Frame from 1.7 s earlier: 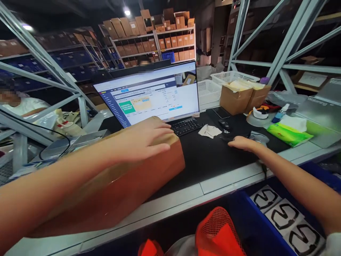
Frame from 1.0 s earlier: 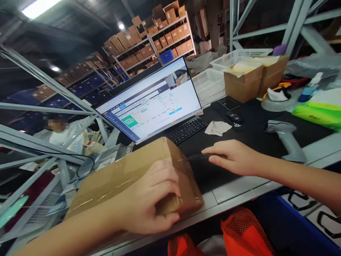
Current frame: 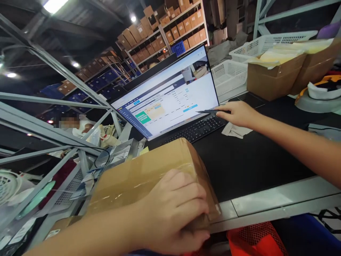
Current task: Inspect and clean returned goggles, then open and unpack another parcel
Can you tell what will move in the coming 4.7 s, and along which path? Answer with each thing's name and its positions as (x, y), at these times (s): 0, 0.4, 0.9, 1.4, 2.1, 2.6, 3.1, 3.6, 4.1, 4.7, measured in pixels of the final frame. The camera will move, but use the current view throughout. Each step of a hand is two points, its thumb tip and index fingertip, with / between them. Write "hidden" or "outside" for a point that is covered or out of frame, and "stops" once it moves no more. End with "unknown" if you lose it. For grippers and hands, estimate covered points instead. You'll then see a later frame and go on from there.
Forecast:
large brown cardboard box: (152, 185) outside outside outside (160, 197) (159, 196) (156, 198) (155, 197) (153, 198) (151, 198)
black pen-style knife: (212, 112) (222, 135) (88, 200) (19, 244) (53, 235) (61, 223) (82, 194) (76, 219) (73, 216) (91, 185)
left hand: (210, 229)/(210, 213) (92, 234)/(101, 206) outside/(82, 233) (19, 251)/(32, 239) (34, 243)/(61, 222) (42, 230)/(68, 211) (75, 192)/(83, 191) (65, 219)/(72, 216) (58, 217)/(75, 208) (83, 183)/(88, 184)
right hand: (216, 114)/(212, 111) (221, 140)/(221, 135) (78, 214)/(99, 191) (10, 251)/(25, 240) (122, 176)/(132, 158) (124, 175)/(133, 157) (124, 179)/(131, 160) (123, 178)/(132, 158) (124, 180)/(130, 160) (124, 179)/(130, 160)

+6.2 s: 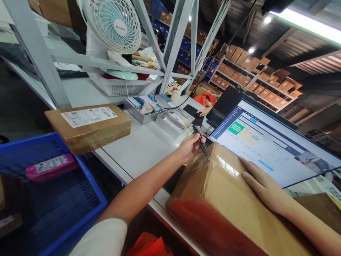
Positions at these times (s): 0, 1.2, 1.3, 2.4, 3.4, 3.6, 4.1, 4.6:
large brown cardboard box: (234, 203) (232, 202) (232, 202) (258, 218) (282, 244) (279, 242) (266, 226) (268, 221)
black pen-style knife: (201, 143) (194, 143) (193, 142) (245, 151) (266, 195) (254, 187) (280, 209) outside
left hand: (202, 132)/(202, 135) (195, 134)/(194, 136) (195, 134)/(195, 136) (238, 146)/(235, 138) (250, 241)/(246, 204) (249, 240)/(246, 203) (246, 235)/(244, 203) (251, 223)/(245, 194)
right hand: (243, 172)/(238, 158) (244, 174)/(239, 158) (244, 174)/(240, 158) (274, 166)/(253, 161) (268, 212)/(253, 186) (253, 209)/(243, 182) (289, 240)/(267, 205) outside

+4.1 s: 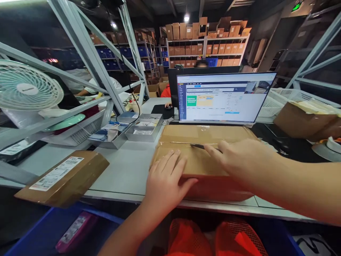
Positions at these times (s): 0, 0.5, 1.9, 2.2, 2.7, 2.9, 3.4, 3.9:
large brown cardboard box: (205, 162) (213, 157) (214, 156) (207, 157) (210, 152) (206, 156) (202, 175) (209, 181)
black pen-style knife: (202, 146) (317, 166) (296, 161) hidden hidden hidden (280, 159) hidden
left hand: (195, 177)/(186, 158) (194, 168)/(188, 151) (215, 160)/(216, 147) (207, 141)/(209, 123) (206, 104)/(195, 110) (201, 110)/(197, 110) (193, 130)/(190, 120) (199, 134)/(202, 132)
right hand: (222, 161)/(205, 148) (332, 169)/(314, 167) (300, 163)/(292, 162) (271, 145)/(260, 135) (262, 180)/(245, 153) (255, 172)/(248, 137) unknown

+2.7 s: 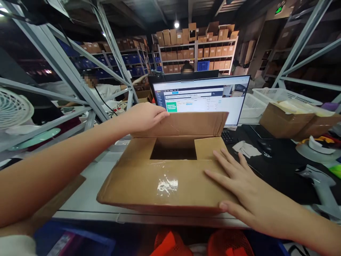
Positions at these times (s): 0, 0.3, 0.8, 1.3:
large brown cardboard box: (170, 167) (172, 170) (174, 189) (166, 202)
left hand: (168, 115)/(163, 120) (173, 119)/(172, 118) (163, 141)/(165, 129) (158, 148)/(166, 144)
right hand: (219, 198)/(204, 168) (212, 189)/(207, 149) unknown

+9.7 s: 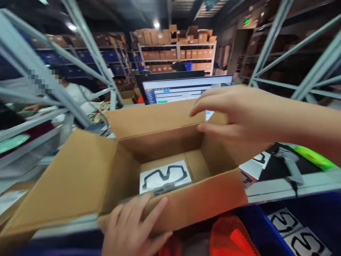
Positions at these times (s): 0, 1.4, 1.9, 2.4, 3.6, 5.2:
large brown cardboard box: hidden hidden (160, 184) (167, 177) (164, 184) (140, 168)
white goggles box: (164, 178) (327, 73) hidden hidden hidden (244, 148)
frosted plastic pouches with dark contents: (165, 189) (165, 189) (165, 189) (127, 232) (85, 250) (183, 68)
right hand: (215, 122)/(205, 114) (340, 116)/outside unknown

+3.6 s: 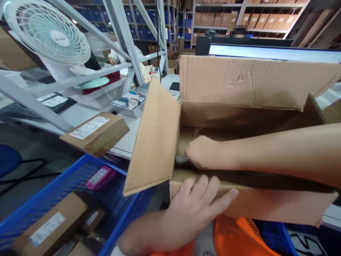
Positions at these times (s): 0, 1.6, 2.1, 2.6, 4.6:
large brown cardboard box: (234, 146) (213, 124) (145, 120) (144, 116) (153, 114)
frosted plastic pouches with dark contents: (182, 159) (340, 6) outside outside (245, 130)
left hand: (216, 205)/(236, 189) (200, 175)/(208, 142) (160, 154)/(147, 121) (161, 143)/(150, 117) (202, 118)/(213, 126)

